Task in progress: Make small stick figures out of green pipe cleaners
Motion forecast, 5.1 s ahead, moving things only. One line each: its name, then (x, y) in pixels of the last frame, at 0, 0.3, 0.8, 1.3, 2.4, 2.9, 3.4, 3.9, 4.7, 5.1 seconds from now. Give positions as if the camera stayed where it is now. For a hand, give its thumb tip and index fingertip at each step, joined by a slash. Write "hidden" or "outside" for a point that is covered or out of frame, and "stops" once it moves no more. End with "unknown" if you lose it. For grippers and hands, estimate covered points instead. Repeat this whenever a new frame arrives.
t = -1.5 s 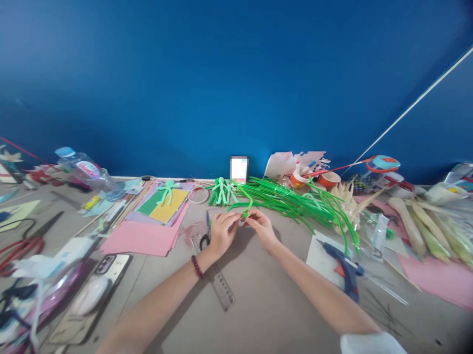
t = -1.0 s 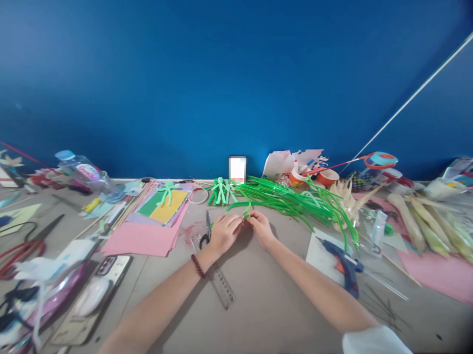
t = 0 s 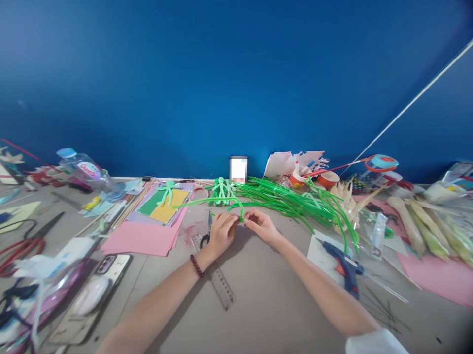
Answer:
green pipe cleaner figure: (242, 216) (243, 217) (243, 219) (243, 221) (246, 220) (250, 229) (248, 225) (240, 219) (242, 219) (245, 220)
left hand: (237, 222)/(240, 221) (237, 221)/(240, 221) (237, 222)/(241, 221) (238, 223)/(242, 225) (242, 224)/(243, 226) (246, 231)/(249, 231) (242, 226)/(245, 227) (236, 221)/(239, 222) (237, 224)/(240, 223) (240, 227)/(245, 225)
right hand: (245, 222)/(246, 221) (246, 220)/(246, 222) (245, 221)/(246, 225) (246, 224)/(245, 226) (248, 215)/(249, 219) (245, 219)/(244, 213) (251, 212)/(250, 215) (243, 219)/(246, 220) stops

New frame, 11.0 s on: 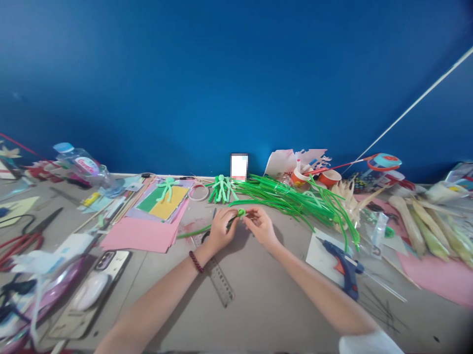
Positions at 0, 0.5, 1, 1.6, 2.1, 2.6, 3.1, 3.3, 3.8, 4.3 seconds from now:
left hand: (237, 219)/(240, 216) (238, 219)/(240, 218) (239, 217)/(240, 221) (240, 219)/(237, 227) (239, 216)/(238, 221) (236, 217)/(237, 218) (233, 217)/(236, 217) (232, 218)/(235, 218) (234, 218)/(235, 219) (239, 222)/(242, 220)
right hand: (244, 219)/(244, 214) (244, 216)/(243, 214) (244, 221)/(239, 216) (243, 221)/(237, 223) (246, 220)/(239, 217) (241, 227)/(237, 213) (238, 230)/(235, 214) (240, 229)/(235, 215) (240, 226)/(235, 216) (245, 217)/(246, 219)

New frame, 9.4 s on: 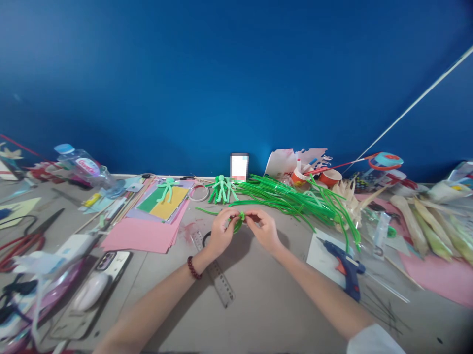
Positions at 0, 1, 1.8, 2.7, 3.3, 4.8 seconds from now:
left hand: (238, 217)/(240, 218) (239, 219)/(240, 217) (238, 220)/(241, 219) (239, 222)/(242, 222) (242, 217)/(243, 220) (248, 220)/(247, 231)
right hand: (247, 219)/(244, 216) (247, 220)/(244, 221) (248, 221)/(247, 219) (250, 220)/(247, 221) (253, 212)/(251, 209) (254, 217)/(248, 216)

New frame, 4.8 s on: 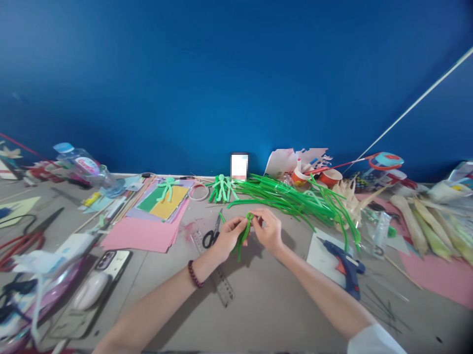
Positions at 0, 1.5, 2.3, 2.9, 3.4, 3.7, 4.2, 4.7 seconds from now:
green pipe cleaner figure: (247, 224) (240, 218) (240, 216) (243, 222) (239, 216) (243, 221) stops
left hand: (248, 219)/(248, 230) (232, 221)/(240, 214) (236, 219)/(240, 214) (237, 225)/(245, 219) (233, 218)/(238, 216) (235, 221)/(242, 219) stops
right hand: (254, 216)/(248, 216) (245, 218)/(245, 220) (246, 216)/(244, 219) (245, 225)/(249, 229) (250, 210)/(248, 213) (245, 218)/(245, 222) stops

